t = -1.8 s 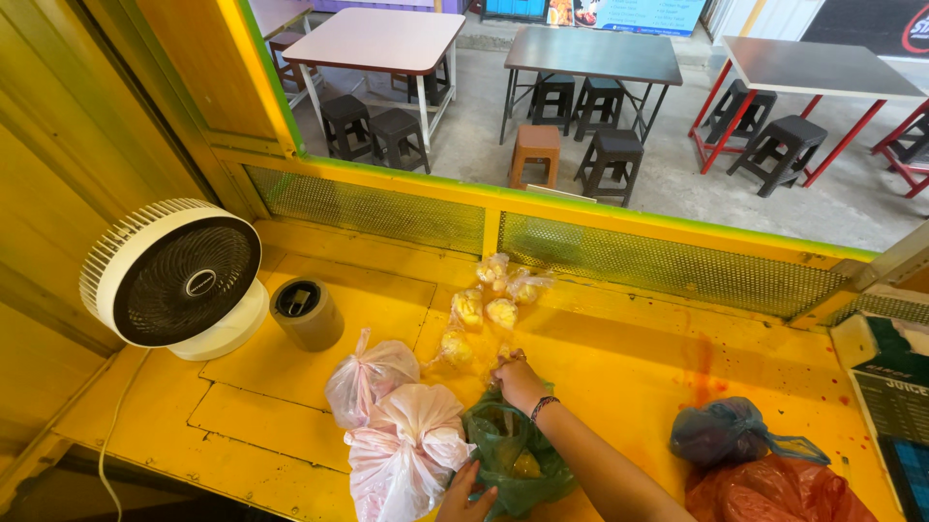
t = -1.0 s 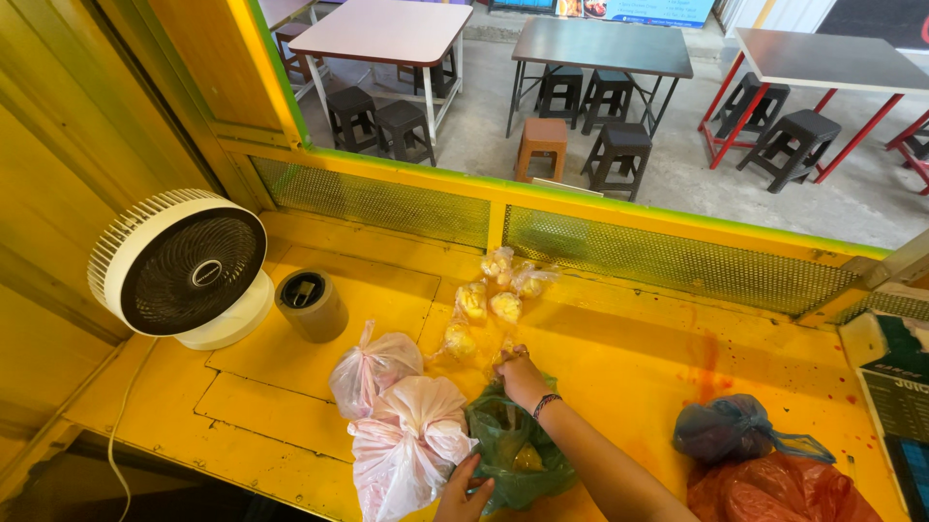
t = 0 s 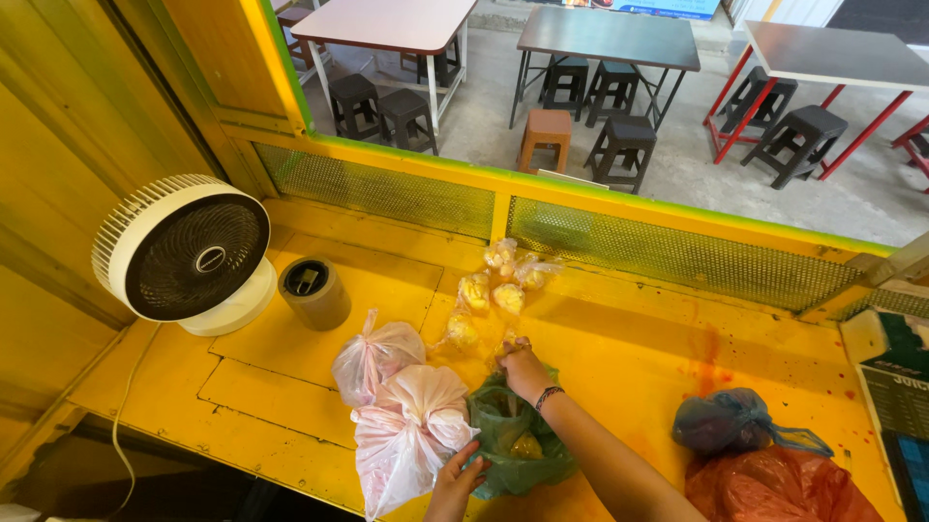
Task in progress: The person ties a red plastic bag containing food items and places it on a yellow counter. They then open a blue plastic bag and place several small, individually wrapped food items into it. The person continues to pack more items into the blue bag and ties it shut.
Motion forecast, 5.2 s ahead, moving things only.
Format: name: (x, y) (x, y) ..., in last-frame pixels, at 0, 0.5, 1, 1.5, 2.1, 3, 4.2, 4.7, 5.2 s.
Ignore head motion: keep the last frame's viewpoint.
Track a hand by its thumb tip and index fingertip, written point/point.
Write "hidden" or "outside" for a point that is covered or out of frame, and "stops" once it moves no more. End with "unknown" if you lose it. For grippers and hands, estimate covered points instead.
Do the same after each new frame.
small wrapped yellow food packet: (509, 344) (504, 345) (502, 347) (505, 349) (510, 363) (519, 422) (494, 464) (493, 469) (498, 483)
left hand: (485, 449)/(482, 430) (473, 458)/(477, 443) (452, 455)/(469, 447) (453, 456)/(469, 451) (448, 454)/(461, 453) (469, 474)/(463, 443) (488, 478)/(456, 451) (469, 470)/(464, 462) (482, 467)/(463, 438)
right hand: (504, 366)/(497, 363) (502, 368)/(490, 359) (503, 369)/(493, 364) (518, 347)/(509, 336) (535, 351)/(526, 340) (543, 399)/(533, 392) (497, 450)/(492, 454) (490, 466)/(489, 473) (492, 460)/(492, 459)

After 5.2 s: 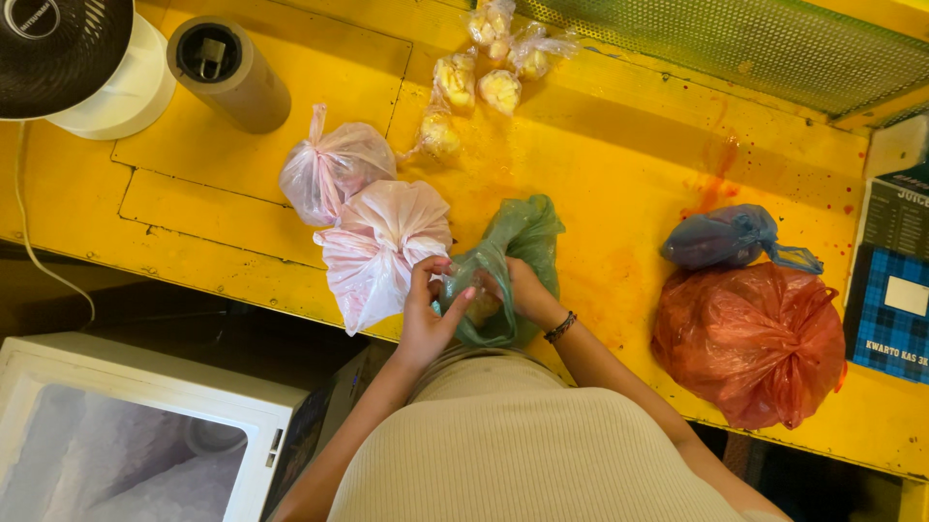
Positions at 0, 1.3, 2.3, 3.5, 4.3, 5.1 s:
small wrapped yellow food packet: (483, 297) (505, 273) hidden hidden hidden hidden
small wrapped yellow food packet: (438, 133) (438, 133) (438, 133) (444, 142) (461, 164) (473, 173)
left hand: (468, 293)/(448, 264) (453, 290)/(447, 259) (464, 281)/(458, 245) (465, 282)/(462, 247) (466, 282)/(462, 248) (467, 292)/(462, 257)
right hand: (479, 276)/(478, 273) (527, 255)/(535, 234) (467, 173)/(458, 122) (464, 162)/(452, 132) (484, 175)/(466, 156) (491, 189)/(490, 170)

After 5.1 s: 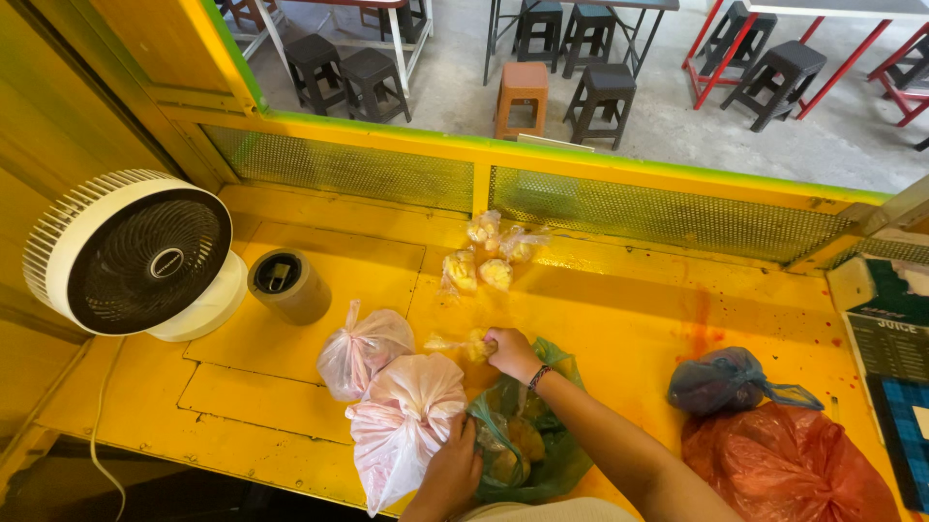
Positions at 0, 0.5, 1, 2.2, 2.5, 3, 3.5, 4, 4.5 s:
green plastic bag: (528, 432) (532, 430) (535, 435) (532, 423) (533, 420) (534, 421) (534, 426) (544, 421) (550, 396)
small wrapped yellow food packet: (473, 345) (489, 338) (507, 369) (521, 402) (524, 402) (530, 401) (544, 400) stops
left hand: (480, 454)/(471, 419) (487, 452)/(475, 423) (498, 452)/(474, 426) (490, 452)/(473, 422) (490, 452)/(471, 420) (490, 453)/(472, 421) (491, 454)/(473, 423) (497, 446)/(480, 414) (514, 425)/(501, 389)
right hand: (491, 357)/(487, 341) (502, 356)/(505, 339) (525, 389)/(525, 370) (542, 422)/(536, 399) (543, 424)/(541, 399) (547, 419)/(541, 386) (541, 383)/(539, 362) (533, 330)/(530, 307) (514, 305)/(503, 269)

